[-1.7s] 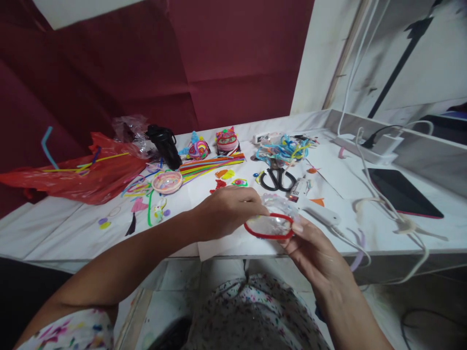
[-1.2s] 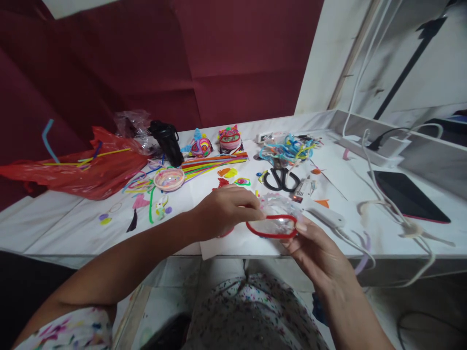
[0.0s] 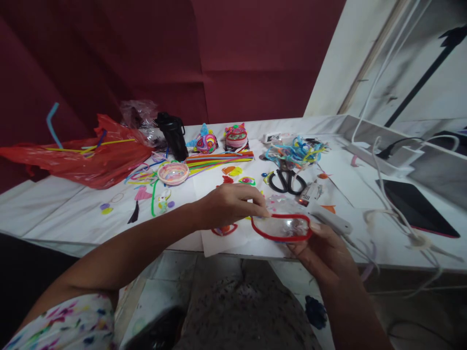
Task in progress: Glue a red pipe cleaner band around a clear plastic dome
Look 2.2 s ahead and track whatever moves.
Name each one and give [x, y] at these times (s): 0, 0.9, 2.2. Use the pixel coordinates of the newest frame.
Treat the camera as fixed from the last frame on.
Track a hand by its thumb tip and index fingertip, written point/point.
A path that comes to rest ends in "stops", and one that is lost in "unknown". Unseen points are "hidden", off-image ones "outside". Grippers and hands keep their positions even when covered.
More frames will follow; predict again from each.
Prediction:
clear plastic dome: [283, 217] [265, 216] [271, 212]
red pipe cleaner: [281, 238] [264, 237] [270, 230]
left hand: [259, 212]/[267, 220] [242, 214]/[253, 222] [240, 211]/[253, 214]

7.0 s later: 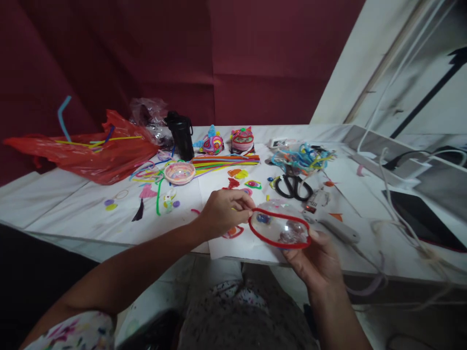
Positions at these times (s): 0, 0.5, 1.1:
clear plastic dome: [281, 223] [281, 220] [276, 197]
red pipe cleaner: [279, 244] [277, 241] [274, 215]
left hand: [252, 214]/[256, 213] [257, 214]/[248, 208] [292, 226]/[282, 215]
right hand: [306, 230]/[303, 217] [308, 226]/[306, 216] [299, 209]/[297, 198]

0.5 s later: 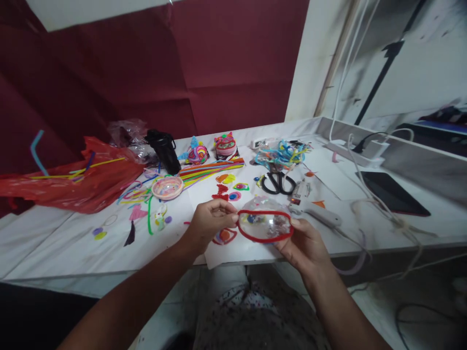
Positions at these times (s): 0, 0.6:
clear plastic dome: [266, 219] [256, 199]
red pipe cleaner: [265, 240] [256, 216]
left hand: [242, 217]/[235, 213] [272, 224]/[263, 214]
right hand: [288, 221]/[287, 211] [277, 207]/[275, 196]

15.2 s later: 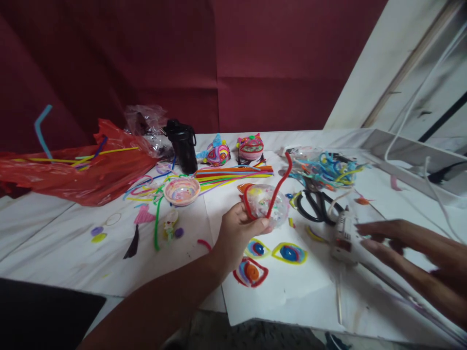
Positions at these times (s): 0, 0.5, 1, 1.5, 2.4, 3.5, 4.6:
clear plastic dome: [266, 206] [268, 208] [269, 208] [269, 210] [272, 211] stops
red pipe cleaner: [269, 212] [274, 215] [272, 215] [272, 216] [275, 217] stops
white hot glue gun: [346, 236] hidden hidden hidden hidden [361, 246] [361, 246]
left hand: [272, 220]/[264, 210] [276, 225]/[265, 215] [275, 227]/[265, 218] [276, 227]/[266, 219] [278, 230]/[267, 221] [278, 233]/[271, 221] [275, 233]/[268, 224]
right hand: [367, 248]/[355, 233] [276, 207]/[287, 204] [273, 200]/[282, 208] unknown

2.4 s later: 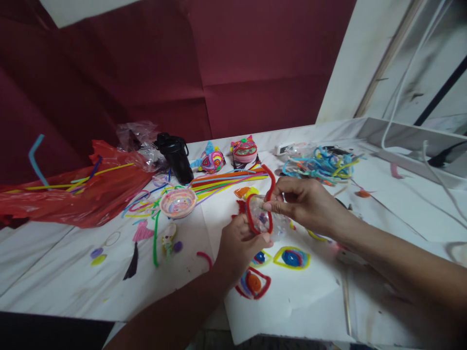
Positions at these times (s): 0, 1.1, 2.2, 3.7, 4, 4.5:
left hand: [274, 237]/[263, 227] [275, 240]/[267, 228] [273, 240]/[265, 231] [270, 233]/[258, 222] [271, 231]/[257, 220] [251, 211]/[250, 222]
right hand: [262, 203]/[275, 208] [264, 208]/[277, 208] [262, 203]/[277, 200] [258, 194]/[273, 193] [256, 195]/[273, 188] [257, 195]/[267, 189]

